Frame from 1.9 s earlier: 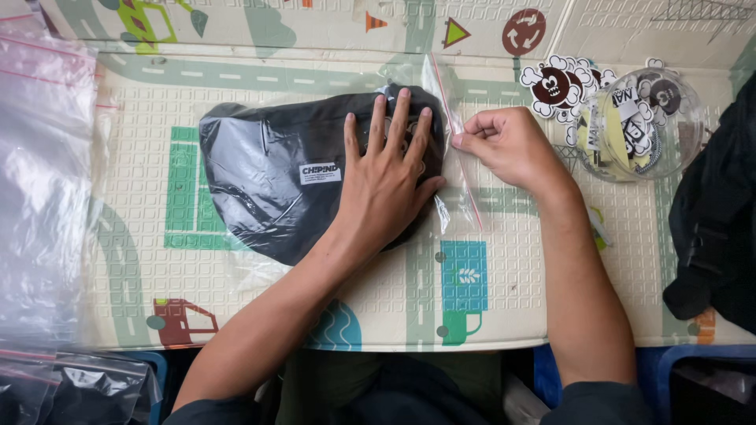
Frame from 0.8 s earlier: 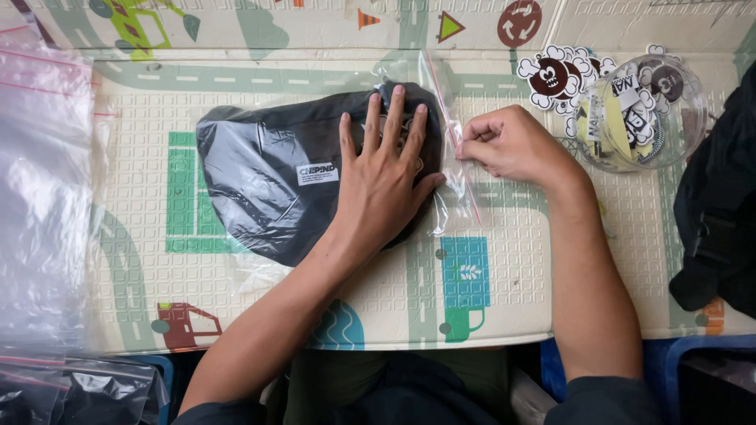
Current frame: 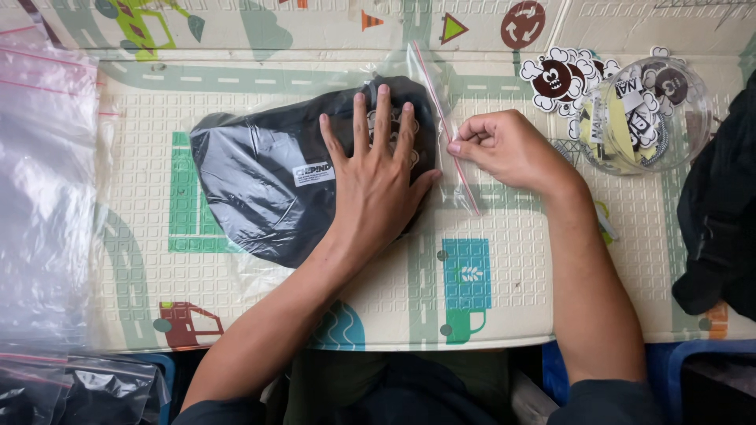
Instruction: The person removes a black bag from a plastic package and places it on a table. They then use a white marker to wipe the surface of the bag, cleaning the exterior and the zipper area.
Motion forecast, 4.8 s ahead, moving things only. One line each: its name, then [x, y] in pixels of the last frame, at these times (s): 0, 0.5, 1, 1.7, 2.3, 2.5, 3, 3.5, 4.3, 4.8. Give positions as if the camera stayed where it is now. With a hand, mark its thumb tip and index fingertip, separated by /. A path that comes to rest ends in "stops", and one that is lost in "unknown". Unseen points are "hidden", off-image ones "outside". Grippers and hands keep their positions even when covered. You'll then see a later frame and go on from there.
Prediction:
left hand: [437, 174]/[409, 105] [437, 176]/[409, 106] [436, 176]/[408, 106] [438, 178]/[412, 108] [438, 176]/[413, 108] [437, 176]/[413, 107] [436, 176]/[414, 107] [456, 195]/[452, 136] [453, 184]/[456, 141] [449, 191]/[461, 156]
right hand: [449, 149]/[454, 160] [448, 143]/[453, 157] [452, 151]/[461, 163] [450, 152]/[456, 161] [455, 159]/[468, 177] [458, 164]/[477, 180] [461, 168]/[481, 182] [463, 166]/[476, 180] [455, 161]/[472, 172] [475, 201]/[481, 206]

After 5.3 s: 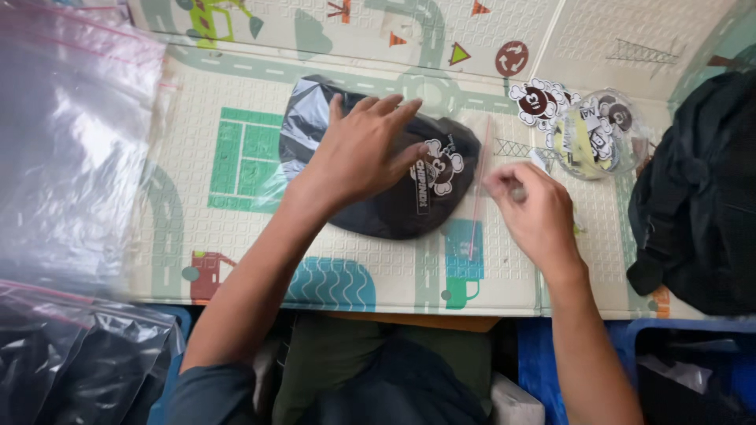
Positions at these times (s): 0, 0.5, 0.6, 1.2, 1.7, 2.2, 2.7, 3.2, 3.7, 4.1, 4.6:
left hand: [424, 152]/[422, 101] [395, 184]/[378, 119] [395, 184]/[378, 117] [389, 183]/[376, 124] [375, 173]/[360, 106] [373, 172]/[361, 106] [449, 250]/[461, 235] [482, 246]/[476, 250] [480, 245]/[477, 249] [479, 241]/[480, 241] [471, 232]/[476, 231]
right hand: [483, 185]/[488, 184] [389, 178]/[400, 113] [386, 179]/[397, 113] [385, 175]/[388, 128] [364, 159]/[361, 111] [361, 159]/[362, 113] [471, 189]/[471, 168] [491, 196]/[484, 181] [479, 242]/[480, 238] [477, 239]/[481, 238] [481, 209]/[484, 210]

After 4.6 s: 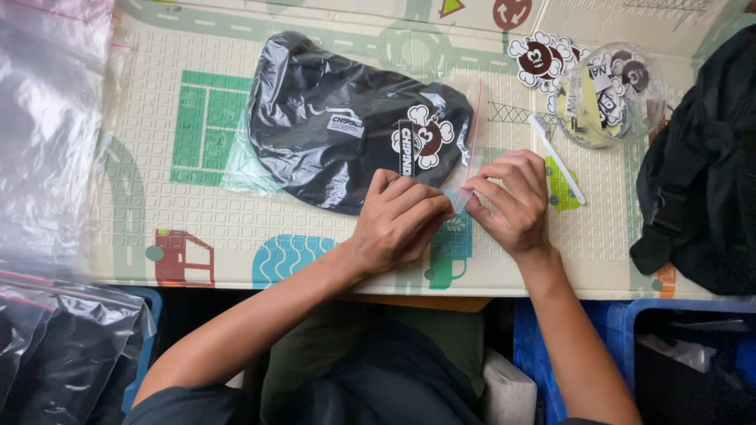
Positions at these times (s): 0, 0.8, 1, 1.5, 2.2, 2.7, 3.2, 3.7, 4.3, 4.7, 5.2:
black bag in clear zip package: [352, 129] [345, 129] [338, 129] [350, 139] [346, 134] [349, 133] [355, 134] [354, 130] [353, 126] [390, 3] [385, 113]
left hand: [447, 208]/[452, 207] [445, 218]/[443, 218] [417, 188]/[421, 178] [357, 147]/[330, 92] [311, 138]/[278, 72] [347, 176]/[324, 107] [329, 115]/[318, 61] [327, 139]/[298, 71] [441, 163]/[456, 144] outside [224, 147]/[232, 143]
right hand: [463, 183]/[466, 184] [482, 94]/[485, 97] [509, 78]/[512, 76] [349, 150]/[369, 86] [397, 108]/[419, 62] [368, 169]/[371, 108] [322, 167]/[314, 131] [387, 123]/[412, 69] [492, 42]/[492, 49] [473, 47]/[435, 40] [458, 80]/[481, 36]

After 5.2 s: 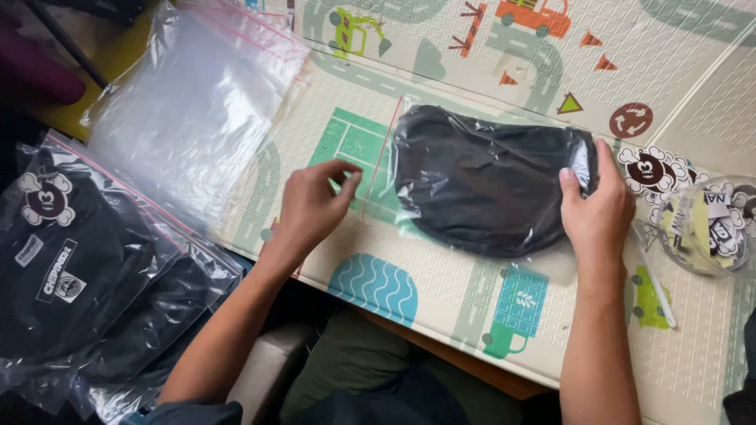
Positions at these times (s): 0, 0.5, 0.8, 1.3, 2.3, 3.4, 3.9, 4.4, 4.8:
black bag in clear zip package: [489, 183] [481, 183] [476, 183] [472, 180] [475, 182] [465, 174] [447, 179] [442, 175] [451, 182]
left hand: [358, 175]/[363, 174] [447, 196]/[437, 141] [451, 151]/[447, 111] [435, 150]/[424, 101] [445, 176]/[443, 126] [385, 138]/[380, 143] [370, 154]/[344, 135] [398, 178]/[364, 129] [385, 149]/[356, 134]
right hand: [568, 173]/[601, 141] [510, 169]/[536, 139] [478, 157]/[488, 119] [494, 174]/[523, 132] [563, 165]/[586, 139] [548, 162]/[552, 171] [552, 156]/[559, 145] [509, 183]/[519, 168] [523, 167]/[534, 147]

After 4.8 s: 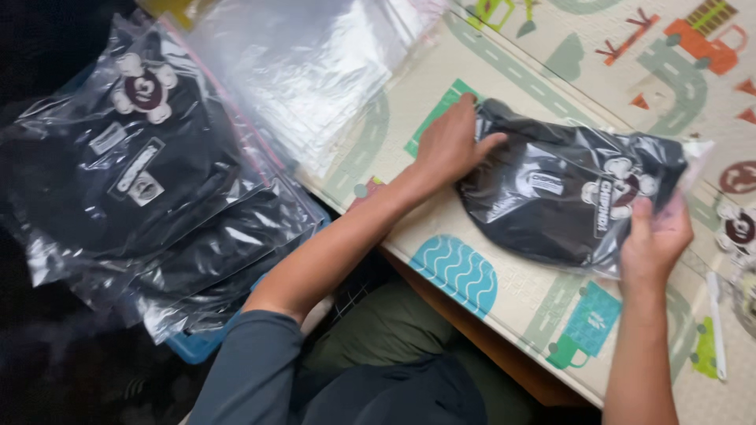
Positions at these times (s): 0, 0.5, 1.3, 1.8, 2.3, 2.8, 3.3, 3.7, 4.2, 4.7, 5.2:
black bag in clear zip package: [561, 189] [569, 184] [565, 183] [570, 183] [566, 184] [567, 183] [547, 177] [366, 135] [82, 141] [134, 142] [301, 137]
left hand: [507, 137]/[476, 112] [496, 115]/[485, 122] [497, 115]/[479, 115] [487, 110]/[484, 111] [493, 124]/[486, 110] [491, 119]/[483, 110] [472, 115]/[465, 106] [273, 83]/[265, 78] [136, 164]/[70, 124] [173, 164]/[117, 127] [366, 190]/[362, 184]
right hand: [642, 194]/[660, 177] [657, 189]/[655, 184] [622, 193]/[634, 189] [624, 191]/[636, 190] [623, 196]/[632, 192] [623, 191]/[634, 186] [658, 184]/[636, 189] [495, 120]/[503, 99] [162, 162]/[139, 106] [197, 163]/[182, 112] [483, 196]/[491, 176]

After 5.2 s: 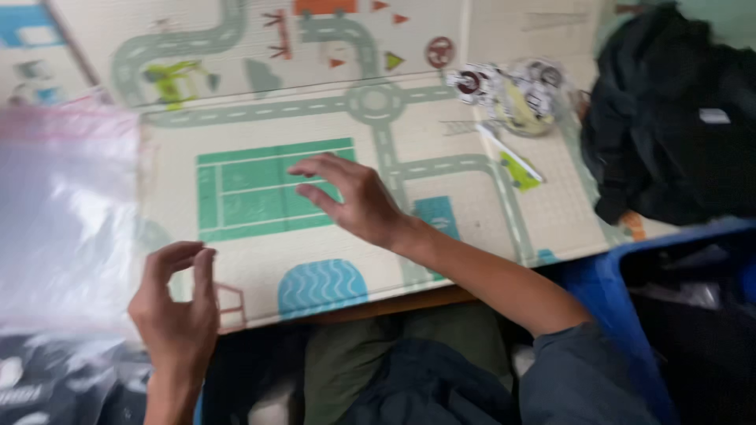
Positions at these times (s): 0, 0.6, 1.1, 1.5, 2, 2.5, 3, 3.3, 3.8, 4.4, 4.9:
black waist bag with strap: [679, 136] [679, 136] [718, 161] [705, 194] [657, 167] [512, 35] [351, 150] [394, 169] [391, 172] [391, 170] [433, 115]
white toothbrush: [512, 155] [512, 155] [512, 155] [512, 155] hidden hidden hidden [502, 165] [424, 152] [440, 140] [520, 92]
left hand: [205, 251]/[196, 248] [621, 221]/[615, 213] [651, 220]/[651, 205] [701, 195]/[655, 184] [657, 135]/[650, 131] outside [274, 119]/[260, 115] [316, 163]/[302, 199] [314, 170]/[290, 172] [319, 155]/[307, 130] [363, 112]/[351, 107]
right hand: [298, 190]/[292, 173] [701, 205]/[691, 204] [691, 203]/[694, 201] [709, 237]/[696, 236] [749, 204]/[721, 179] [725, 20]/outside [488, 139]/[485, 124] [508, 177]/[509, 172] [433, 160]/[429, 156] [435, 154]/[445, 133] [480, 106]/[503, 85]

